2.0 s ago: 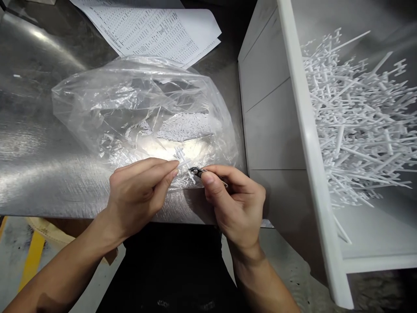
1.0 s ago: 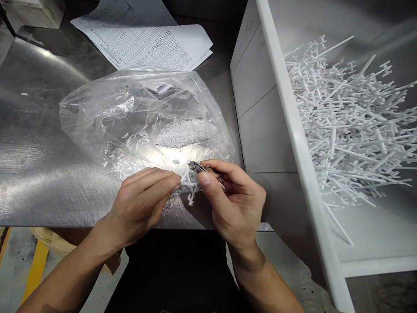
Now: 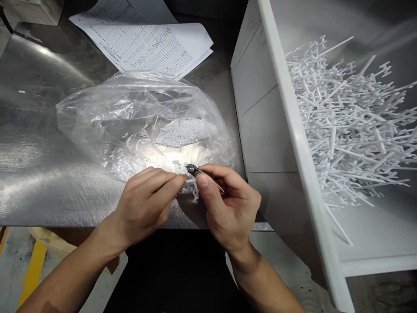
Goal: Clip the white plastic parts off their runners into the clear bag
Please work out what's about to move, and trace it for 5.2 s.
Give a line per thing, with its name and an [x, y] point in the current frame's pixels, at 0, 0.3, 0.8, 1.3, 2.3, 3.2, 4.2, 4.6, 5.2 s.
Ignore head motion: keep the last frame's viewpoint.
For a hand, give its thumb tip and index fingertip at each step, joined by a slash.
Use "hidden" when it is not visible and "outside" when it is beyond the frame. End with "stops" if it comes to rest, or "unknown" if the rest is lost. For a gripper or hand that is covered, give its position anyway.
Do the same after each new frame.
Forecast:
metal nail clippers: [195, 171] [196, 171] [203, 181] [202, 182] [197, 186] [211, 175] [208, 187] [209, 194] [227, 185]
white plastic runner: [192, 183] [192, 182] [183, 171] [183, 174] [180, 168] [175, 173] hidden hidden hidden
left hand: [175, 181]/[188, 184] [173, 182]/[187, 182] [171, 175]/[179, 175] [170, 178]/[181, 176] [170, 172]/[178, 172] [172, 175]/[178, 174] unknown
right hand: [193, 175]/[196, 173] [197, 172]/[196, 179] [203, 182]/[206, 183] [201, 185]/[204, 186] [193, 191]/[196, 188] [216, 174]/[212, 174] [205, 192]/[208, 187] [195, 206]/[202, 193] [230, 199]/[217, 181]

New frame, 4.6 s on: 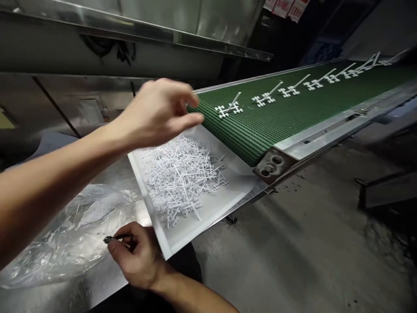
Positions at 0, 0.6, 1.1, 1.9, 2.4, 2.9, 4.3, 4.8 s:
metal nail clippers: [113, 239] [124, 226] [107, 224] [106, 231] [105, 232] [108, 231] [106, 237] [108, 239]
white plastic runner: [229, 109] [97, 155] [90, 248] [99, 248] [102, 249] [103, 247] [97, 243] [91, 242]
left hand: [201, 119]/[190, 112] [103, 158]/[102, 154] [81, 255]/[84, 262] [94, 253]/[88, 254] [93, 255]/[89, 256] [96, 253]/[93, 252] [91, 247]/[90, 248] [86, 246]/[84, 247]
right hand: [94, 250]/[114, 242] [117, 233]/[123, 227] [104, 225]/[110, 223] [104, 235]/[107, 233] [103, 237]/[106, 234] [107, 233]/[111, 235] [105, 239]/[107, 238] [107, 242]/[110, 240]

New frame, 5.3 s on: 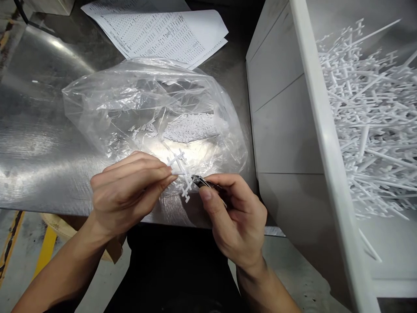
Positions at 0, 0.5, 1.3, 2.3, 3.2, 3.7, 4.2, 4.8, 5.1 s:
metal nail clippers: [201, 182] [201, 182] [195, 182] [213, 174] [207, 173] [208, 170] [204, 178] [201, 172] [212, 179]
white plastic runner: [182, 175] [181, 165] [181, 166] [195, 187] [196, 187] [194, 182] [196, 186] [197, 184] [189, 174]
left hand: [175, 175]/[176, 180] [173, 169]/[174, 172] [176, 168]/[176, 173] [179, 187]/[191, 187] [178, 185]/[190, 190] [181, 182]/[187, 185] [179, 181]/[187, 187] [177, 180]/[186, 186] [179, 177]/[185, 178]
right hand: [200, 187]/[202, 186] [199, 185]/[202, 185] [196, 186]/[196, 188] [211, 178]/[215, 176] [208, 175]/[207, 177] [210, 171]/[210, 175] [203, 182]/[205, 181] [203, 174]/[202, 179] [212, 180]/[213, 181]

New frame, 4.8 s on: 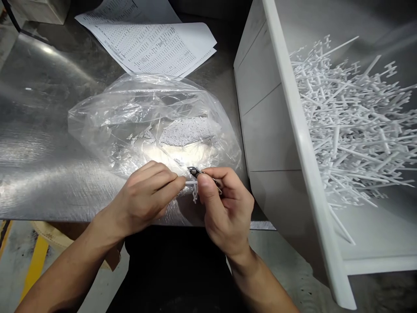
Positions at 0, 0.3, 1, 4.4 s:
metal nail clippers: [197, 173] [207, 179] [201, 183] [206, 182]
white plastic runner: [193, 184] [186, 175] [182, 175] [18, 110]
left hand: [174, 182]/[183, 187] [176, 179]/[182, 179] [171, 179]/[180, 181] [19, 117]/[30, 116]
right hand: [199, 175]/[198, 179] [207, 180]/[208, 181] [200, 186]/[201, 187] [218, 187]/[212, 183]

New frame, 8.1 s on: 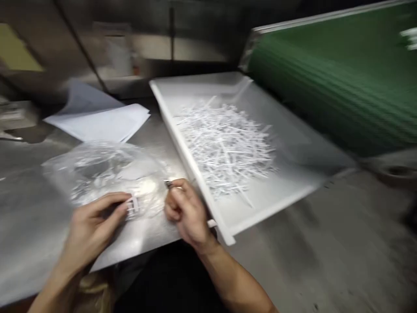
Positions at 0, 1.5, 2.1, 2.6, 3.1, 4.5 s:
metal nail clippers: [169, 184] [151, 199] [153, 194] [149, 201] [150, 197] [151, 202]
white plastic runner: [133, 205] [146, 212] [147, 209] [148, 211] [149, 209] [138, 198]
left hand: [127, 208]/[127, 201] [140, 214]/[142, 214] [140, 212]/[144, 208] [141, 212]/[145, 209] [140, 211]/[145, 208] [132, 203]/[136, 200]
right hand: [169, 185]/[171, 187] [149, 204]/[152, 201] [150, 196]/[152, 202] [147, 204]/[150, 204] [150, 199]/[152, 203] [151, 204]/[152, 208]

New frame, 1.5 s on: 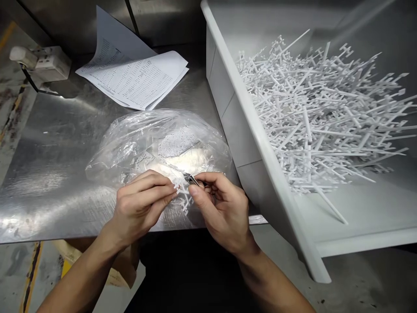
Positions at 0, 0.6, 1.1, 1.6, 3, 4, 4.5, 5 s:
metal nail clippers: [191, 179] [192, 173] [188, 180] [190, 176] [188, 181] [185, 188] [187, 184] [191, 179]
white plastic runner: [182, 191] [183, 187] [183, 189] [185, 188] [174, 173] [174, 174] [177, 171] [176, 169]
left hand: [175, 191]/[178, 193] [175, 189]/[181, 186] [175, 189]/[181, 188] [174, 187]/[181, 186] [167, 178]/[172, 176] [167, 176]/[173, 177] [168, 175]/[175, 173] [165, 172]/[172, 169]
right hand: [189, 185]/[191, 181] [188, 174]/[190, 181] [185, 184]/[188, 184] [189, 179]/[191, 183] [189, 184]/[189, 188] [185, 193]/[184, 188] [186, 185]/[186, 189] [190, 181]/[190, 181]

